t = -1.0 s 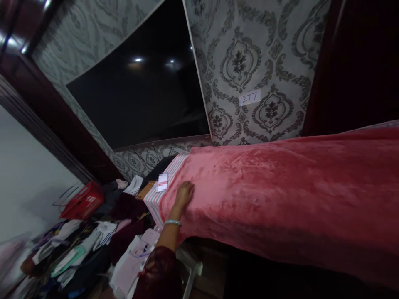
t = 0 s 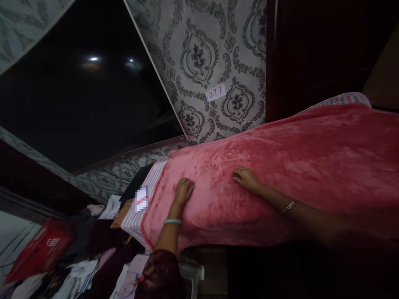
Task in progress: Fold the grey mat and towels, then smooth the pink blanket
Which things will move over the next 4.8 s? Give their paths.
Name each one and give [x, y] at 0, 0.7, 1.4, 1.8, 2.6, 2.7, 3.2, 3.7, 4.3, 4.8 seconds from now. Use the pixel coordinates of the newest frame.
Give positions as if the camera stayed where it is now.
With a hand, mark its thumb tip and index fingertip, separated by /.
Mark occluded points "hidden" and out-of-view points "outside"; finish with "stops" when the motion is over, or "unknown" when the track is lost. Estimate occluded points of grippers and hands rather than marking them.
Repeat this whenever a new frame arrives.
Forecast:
pink plush blanket: [274, 179] [272, 180] [272, 180] [269, 182] [261, 182] [261, 181] [259, 182] [257, 178] stops
left hand: [192, 186]/[194, 185] [190, 181]/[193, 183] [190, 182]/[193, 183] [193, 183]/[196, 184] [170, 196]/[173, 196] [168, 195]/[172, 195] [166, 188]/[167, 188] [168, 186]/[168, 190] [156, 187]/[156, 191] [158, 183]/[157, 185]

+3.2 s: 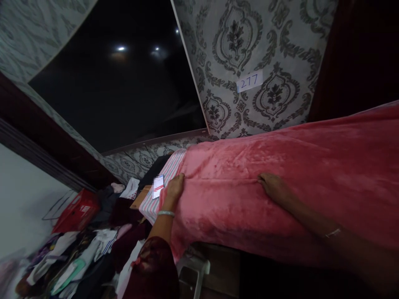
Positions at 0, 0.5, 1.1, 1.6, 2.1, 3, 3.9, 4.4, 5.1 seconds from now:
pink plush blanket: [293, 189] [291, 184] [286, 186] [287, 185] [290, 187] [301, 188] [303, 189] [303, 189] [305, 186]
left hand: [183, 179]/[184, 180] [185, 177]/[184, 181] [173, 176]/[172, 180] [175, 172]/[173, 175] unknown
right hand: [260, 179]/[260, 185] [260, 178]/[260, 183] [261, 180]/[260, 183] [261, 180]/[260, 183] [261, 180]/[261, 184] [261, 179]/[259, 183] [261, 181]/[259, 181] [264, 185]/[265, 182] [274, 169]/[274, 173]

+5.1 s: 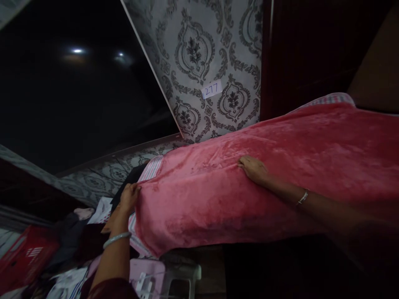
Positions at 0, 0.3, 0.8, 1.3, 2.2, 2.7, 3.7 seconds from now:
pink plush blanket: [262, 174] [263, 175] [268, 184] [272, 182] [248, 185] [248, 176] [247, 171]
left hand: [139, 187]/[141, 188] [136, 187]/[136, 189] [127, 190]/[126, 193] [121, 171]/[122, 173] [158, 179]/[158, 180] [232, 161]/[232, 165] [219, 171]/[219, 174]
right hand: [240, 164]/[240, 168] [243, 163]/[244, 167] [253, 162]/[254, 166] [268, 145]/[269, 148] [243, 156]/[243, 159] [253, 154]/[249, 157] [343, 143]/[335, 143]

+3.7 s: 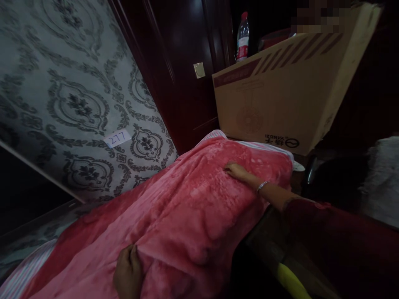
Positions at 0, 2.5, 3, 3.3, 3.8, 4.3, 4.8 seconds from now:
pink plush blanket: [168, 228] [164, 227] [168, 224] [166, 226] [170, 237] [173, 234] [163, 235]
left hand: [132, 248]/[137, 249] [162, 206]/[157, 191] [195, 198]/[197, 198] [195, 197]/[196, 199] [183, 188]/[184, 191] [165, 180]/[162, 186] [147, 171]/[146, 176]
right hand: [227, 171]/[224, 172] [200, 187]/[197, 192] [241, 176]/[237, 175] [255, 183]/[258, 182] [254, 152]/[255, 151] [240, 151]/[231, 145] [222, 125]/[222, 125]

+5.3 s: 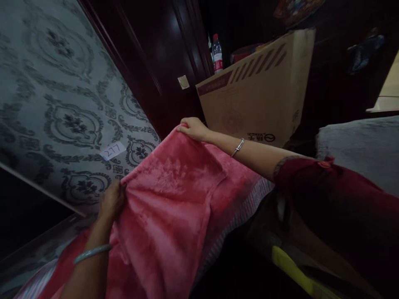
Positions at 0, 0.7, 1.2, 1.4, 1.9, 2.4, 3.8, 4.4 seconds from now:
pink plush blanket: [153, 233] [160, 243] [158, 248] [157, 247] [157, 249] [159, 255] [192, 216] [180, 213]
left hand: [125, 183]/[126, 186] [158, 173]/[156, 175] [159, 175]/[158, 174] [162, 173]/[161, 170] [156, 169]/[152, 168] [154, 174]/[152, 169] [183, 135]/[185, 135] [201, 148]/[201, 140]
right hand: [178, 129]/[181, 131] [172, 156]/[171, 158] [229, 186]/[222, 185] [227, 176]/[223, 177] [226, 201]/[223, 195] [223, 199]/[218, 195] unknown

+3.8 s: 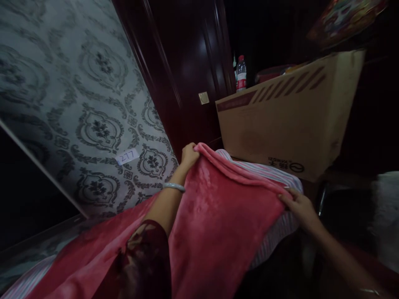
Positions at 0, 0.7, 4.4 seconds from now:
pink plush blanket: [193, 241] [180, 234] [177, 225]
left hand: [196, 151]/[198, 151] [212, 169]/[214, 160] unknown

